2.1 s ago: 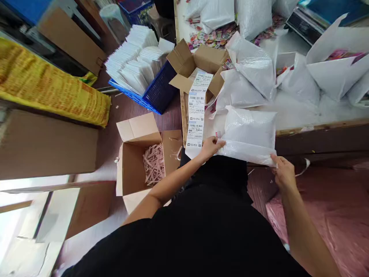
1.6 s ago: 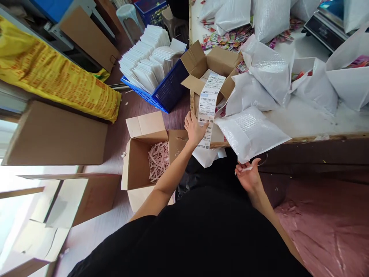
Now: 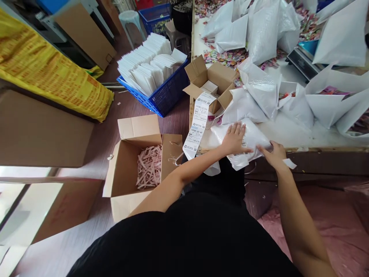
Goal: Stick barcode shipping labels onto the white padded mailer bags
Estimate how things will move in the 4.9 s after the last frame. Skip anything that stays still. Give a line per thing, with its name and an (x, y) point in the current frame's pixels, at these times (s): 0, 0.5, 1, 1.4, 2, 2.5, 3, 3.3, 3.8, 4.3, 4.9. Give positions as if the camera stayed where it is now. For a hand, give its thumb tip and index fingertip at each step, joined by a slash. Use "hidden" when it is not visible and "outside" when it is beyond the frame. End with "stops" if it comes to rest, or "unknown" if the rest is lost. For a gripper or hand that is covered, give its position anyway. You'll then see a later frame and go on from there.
white padded mailer: (242, 107) (242, 107) (247, 116) (251, 142) (245, 143) (245, 144) (245, 145) (244, 141) (244, 141) (247, 140) (244, 138)
strip of barcode shipping labels: (197, 127) (197, 127) (197, 127) (197, 127) (197, 127) (197, 127) (197, 127) (197, 127) (197, 127) (199, 119) (205, 127)
thin white adhesive backing strips: (289, 163) (291, 170) (293, 180) (290, 178) (288, 176) (267, 175) (307, 217) (299, 171) (293, 171) (233, 173) (208, 169)
left hand: (251, 150)/(246, 128) (234, 185)/(239, 187) (239, 137)/(242, 137) (244, 163)/(245, 159) (221, 156)/(218, 162) (223, 155)/(217, 162) (216, 149)/(222, 140) (221, 155)/(225, 154) (217, 141)/(211, 148) (214, 126)/(208, 121) (203, 153)/(197, 155)

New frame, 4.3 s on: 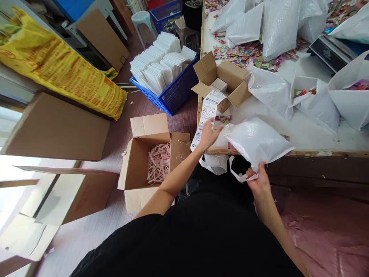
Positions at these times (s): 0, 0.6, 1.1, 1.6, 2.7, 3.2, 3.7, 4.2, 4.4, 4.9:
white padded mailer: (271, 91) (271, 91) (271, 91) (271, 91) (271, 91) (271, 91) (271, 91) (269, 94) (271, 93) (261, 137)
strip of barcode shipping labels: (206, 119) (212, 130) (221, 133) (208, 119) (214, 120) stops
barcode shipping label: hidden hidden (223, 146) (299, 163) (244, 140) hidden hidden hidden hidden hidden
thin white adhesive backing strips: (241, 175) (214, 171) hidden hidden hidden hidden hidden hidden hidden (307, 165)
small green candy packets: hidden hidden hidden hidden hidden (277, 131) (266, 133) hidden hidden hidden
left hand: (223, 127)/(217, 121) (210, 155)/(204, 156) (225, 142)/(227, 148) (207, 134)/(208, 134) (252, 182)/(254, 157) (239, 178)/(242, 172) (217, 167)/(219, 164) (224, 169)/(226, 165) (223, 167)/(225, 164) (234, 142)/(232, 149)
right hand: (266, 161)/(257, 170) (220, 152)/(224, 142) (229, 158)/(230, 152) (334, 153)/(335, 149) (273, 143)/(278, 142) unknown

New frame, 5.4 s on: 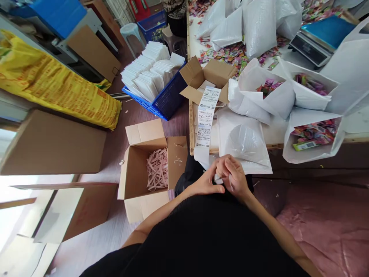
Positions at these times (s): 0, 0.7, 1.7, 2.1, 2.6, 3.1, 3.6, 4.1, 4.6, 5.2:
white padded mailer: (243, 142) (237, 144) (237, 146) (235, 139) (247, 141) (237, 141) (237, 141) (237, 141) (239, 141) (239, 134)
strip of barcode shipping labels: (205, 119) (205, 119) (205, 119) (205, 119) (204, 118) (200, 123) (197, 134) (197, 136) (192, 128) (194, 122)
barcode shipping label: hidden hidden hidden hidden hidden hidden hidden (201, 148) (228, 142) (240, 131)
thin white adhesive backing strips: (219, 178) hidden hidden hidden (239, 170) (193, 177) hidden hidden hidden hidden
left hand: (228, 185)/(228, 173) (221, 157)/(218, 162) (205, 153)/(209, 151) (207, 147)/(203, 157) (202, 131)/(201, 133) unknown
right hand: (225, 159)/(222, 169) (213, 165)/(216, 168) unknown

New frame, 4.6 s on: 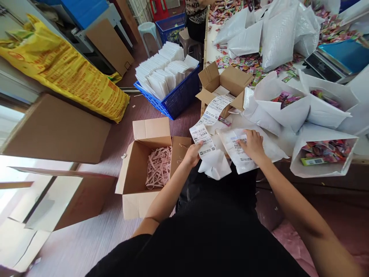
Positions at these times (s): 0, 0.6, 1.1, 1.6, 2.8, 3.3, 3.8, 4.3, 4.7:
white padded mailer: (323, 152) (323, 152) (323, 152) (336, 159) (246, 154) (243, 156) (243, 158) (240, 149) (243, 156)
barcode shipping label: (239, 148) (255, 138) hidden hidden hidden hidden hidden hidden hidden
thin white adhesive backing strips: hidden hidden hidden hidden hidden hidden (339, 191) (292, 167) (255, 184)
left hand: (201, 141)/(205, 140) (206, 138)/(207, 141) (206, 139)/(204, 139) (198, 141)/(188, 133) (229, 157)/(234, 157) (226, 167)/(229, 171) (217, 167)/(219, 155) (210, 159)/(210, 169) (213, 148)/(211, 147)
right hand: (239, 135)/(243, 131) (266, 160)/(258, 150) unknown

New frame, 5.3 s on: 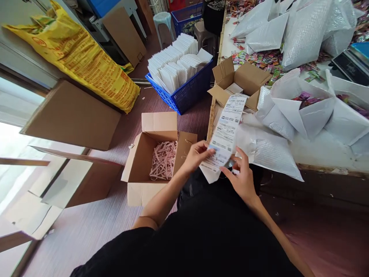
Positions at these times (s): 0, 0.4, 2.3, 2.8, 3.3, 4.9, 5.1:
white padded mailer: (272, 115) (272, 115) (272, 115) (281, 134) (280, 163) (278, 163) (273, 158)
strip of barcode shipping labels: (225, 132) (233, 127) (222, 122) stops
thin white adhesive backing strips: (234, 168) hidden hidden (272, 183) (297, 205) (329, 218) (285, 196)
left hand: (212, 150)/(207, 151) (226, 143)/(231, 146) (261, 128)/(253, 123) (273, 141)/(271, 144) (252, 151)/(251, 158) (243, 160)/(257, 157) (243, 159)/(245, 160)
right hand: (226, 167)/(234, 152) (236, 168)/(232, 169) unknown

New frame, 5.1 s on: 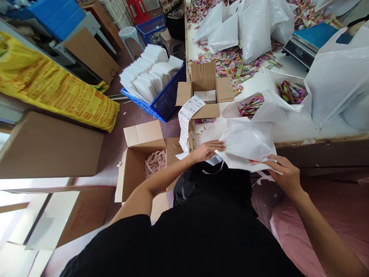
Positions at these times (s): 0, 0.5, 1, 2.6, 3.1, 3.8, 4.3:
white padded mailer: (248, 145) (242, 143) (231, 140) stops
strip of barcode shipping labels: (186, 122) (186, 122) hidden (177, 138) (174, 140) (163, 144) (177, 132)
barcode shipping label: hidden hidden hidden hidden hidden (196, 161) (226, 140)
thin white adhesive backing strips: (265, 177) (257, 180) (218, 182) (187, 183) (144, 169) hidden hidden
left hand: (222, 153)/(225, 153) (213, 140)/(210, 138) unknown
right hand: (266, 166)/(262, 163) (258, 157)/(258, 163) (218, 163)/(218, 167) (189, 163)/(192, 160) (191, 156)/(191, 149) (202, 163)/(200, 165) (225, 130)/(227, 125)

